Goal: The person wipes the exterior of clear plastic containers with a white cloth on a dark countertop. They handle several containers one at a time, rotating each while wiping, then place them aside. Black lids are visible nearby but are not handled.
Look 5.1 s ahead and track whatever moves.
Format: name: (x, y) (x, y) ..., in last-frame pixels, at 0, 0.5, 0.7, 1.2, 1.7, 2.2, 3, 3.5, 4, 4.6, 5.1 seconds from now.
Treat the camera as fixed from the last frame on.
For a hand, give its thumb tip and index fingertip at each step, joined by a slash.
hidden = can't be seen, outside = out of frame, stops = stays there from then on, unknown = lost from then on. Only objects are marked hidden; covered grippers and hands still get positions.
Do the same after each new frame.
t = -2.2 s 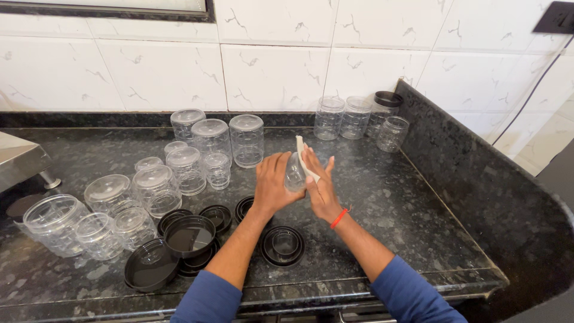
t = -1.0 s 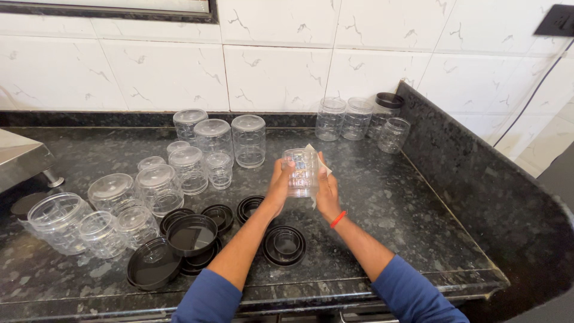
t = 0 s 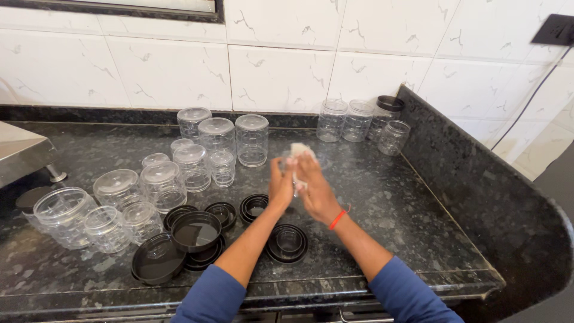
clear plastic jar: (291, 172) (302, 177) (290, 171) (301, 179) (291, 167) (282, 165) (287, 163) (289, 165) (298, 173) (294, 168) (288, 161)
white cloth: (299, 160) (317, 157) (298, 161) (312, 160) (289, 169) (288, 169) (308, 181) (310, 178) (309, 157) (315, 169) (286, 165)
left hand: (291, 161)/(284, 161) (303, 167)/(296, 161) (289, 159)/(284, 158) (304, 169)/(296, 160) (277, 159)/(285, 156) (270, 156)/(273, 154) (271, 155)/(274, 145) (271, 155)/(281, 157) (294, 163)/(291, 161) (274, 160)/(285, 157) (268, 158)/(285, 157)
right hand: (297, 183)/(297, 159) (312, 174)/(318, 149) (294, 186)/(294, 161) (307, 177)/(310, 152) (289, 191)/(285, 167) (286, 194)/(282, 170) (310, 178)/(300, 169) (310, 179)/(308, 161) (303, 181)/(311, 154) (311, 174)/(311, 155) (289, 190)/(282, 170)

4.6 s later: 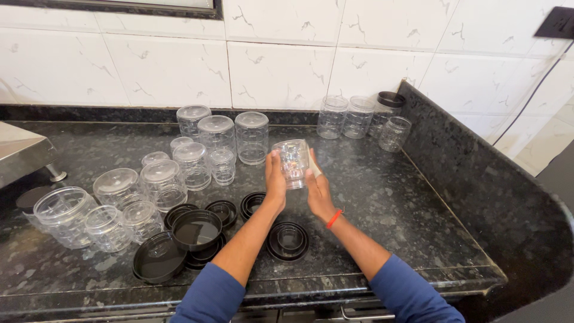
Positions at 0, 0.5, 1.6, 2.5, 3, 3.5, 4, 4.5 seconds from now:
clear plastic jar: (292, 163) (286, 156) (284, 158) (282, 158) (288, 159) (284, 159) (291, 165) (289, 164)
white cloth: (313, 164) (284, 160) (305, 178) (286, 158) (306, 174) (293, 157) (302, 149) (288, 167)
left hand: (271, 155)/(283, 152) (265, 153)/(283, 152) (259, 152)/(283, 147) (261, 151)/(284, 150) (267, 149)/(286, 152) (271, 151)/(278, 152) (288, 156)/(290, 156) (279, 154)/(281, 155)
right hand: (309, 169)/(310, 150) (287, 186)/(280, 165) (305, 169)/(303, 154) (287, 185)/(281, 165) (308, 171)/(307, 155) (296, 183)/(290, 164) (299, 174)/(299, 150) (293, 182)/(289, 158)

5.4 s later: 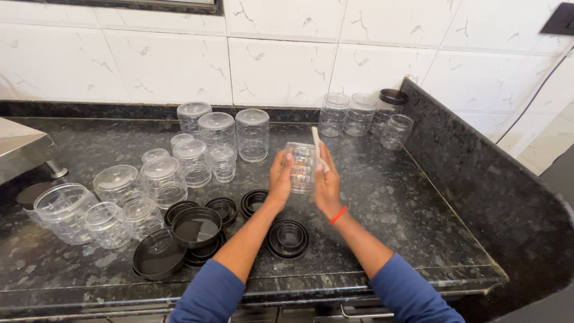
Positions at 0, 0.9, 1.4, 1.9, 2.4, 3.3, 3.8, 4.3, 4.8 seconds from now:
clear plastic jar: (300, 167) (283, 154) (299, 165) (302, 167) (284, 155) (294, 165) (281, 153) (287, 160) (281, 154)
white cloth: (318, 150) (283, 161) (312, 145) (321, 153) (281, 165) (299, 146) (279, 160) (307, 172) (280, 162)
left hand: (289, 155)/(294, 149) (266, 149)/(277, 151) (291, 154)/(291, 152) (300, 157)/(292, 156) (265, 149)/(276, 152) (286, 155)/(287, 155) (264, 147)/(275, 152) (266, 150)/(285, 149) (262, 151)/(273, 152)
right hand: (320, 166)/(321, 145) (288, 187)/(280, 164) (308, 167)/(313, 142) (316, 165)/(322, 146) (289, 193)/(279, 171) (296, 173)/(295, 148) (286, 186)/(279, 163) (306, 169)/(302, 173) (282, 188)/(275, 167)

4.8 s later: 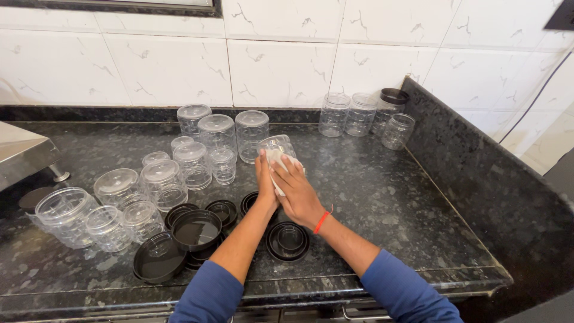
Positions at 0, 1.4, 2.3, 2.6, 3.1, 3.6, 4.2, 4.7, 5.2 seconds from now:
clear plastic jar: (279, 156) (291, 164) (288, 163) (298, 167) (292, 164) (273, 157) (285, 162) (289, 166) (284, 159)
white cloth: (277, 164) (309, 155) (297, 147) (310, 155) (313, 166) (289, 165) (286, 154) (303, 144) (305, 169)
left hand: (259, 153)/(271, 154) (275, 155)/(285, 156) (280, 156)/(286, 154) (290, 160)/(287, 153) (276, 157)/(281, 151) (255, 154)/(263, 152) (269, 155)/(280, 156) (281, 156)/(286, 154) (266, 152)/(281, 147)
right hand: (279, 190)/(272, 169) (307, 164)/(307, 147) (289, 175)/(295, 148) (295, 167)/(309, 143) (294, 171)/(296, 155) (272, 194)/(289, 157) (270, 197)/(279, 158) (280, 180)/(302, 145) (288, 180)/(298, 151)

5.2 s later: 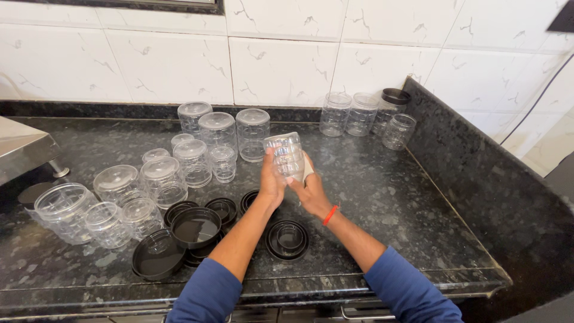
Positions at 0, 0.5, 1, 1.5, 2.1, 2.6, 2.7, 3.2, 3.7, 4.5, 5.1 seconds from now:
clear plastic jar: (286, 157) (288, 155) (285, 161) (278, 157) (282, 159) (288, 168) (286, 167) (280, 162) (294, 167) stops
white cloth: (307, 167) (309, 156) (283, 159) (275, 165) (280, 163) (294, 153) (292, 153) (282, 159) (317, 161) (314, 169) (291, 157)
left hand: (268, 149)/(283, 145) (267, 153)/(279, 154) (274, 148)/(279, 155) (256, 148)/(270, 153) (263, 148)/(272, 154) (283, 154)/(282, 161) (279, 152)/(280, 160) (268, 150)/(271, 156) (284, 156)/(282, 155) (273, 154)/(284, 153) (274, 155)/(285, 154)
right hand: (289, 177)/(301, 149) (306, 164)/(306, 148) (284, 181)/(280, 157) (280, 189)/(272, 167) (286, 184)/(275, 166) (292, 174)/(289, 151) (292, 175)/(288, 152) (284, 182)/(278, 160) (314, 161)/(305, 156) (317, 159)/(309, 159) (287, 179)/(281, 160)

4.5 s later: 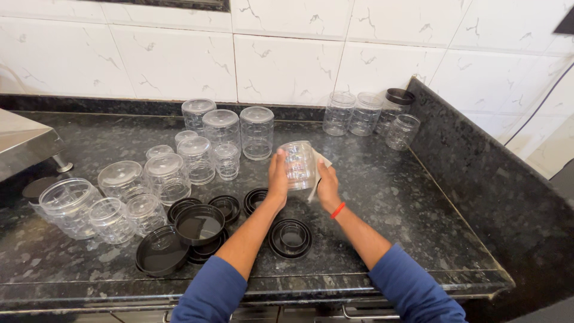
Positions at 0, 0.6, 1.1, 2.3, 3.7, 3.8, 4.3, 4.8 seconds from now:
clear plastic jar: (298, 165) (295, 167) (281, 156) (279, 156) (301, 171) (298, 171) (287, 161) (296, 165)
white cloth: (318, 169) (296, 156) (286, 163) (300, 174) (312, 153) (304, 154) (284, 169) (306, 148)
left hand: (278, 153)/(289, 152) (279, 154)/(290, 153) (254, 150)/(278, 149) (256, 150)/(273, 149) (285, 153)/(293, 164) (283, 153)/(291, 163) (259, 152)/(288, 153) (283, 152)/(294, 150)
right hand: (322, 159)/(313, 158) (292, 178)/(286, 159) (291, 185)/(282, 169) (302, 170)/(300, 158) (312, 161)/(313, 144) (304, 168)/(302, 150) (290, 186)/(281, 176) (308, 161)/(306, 142)

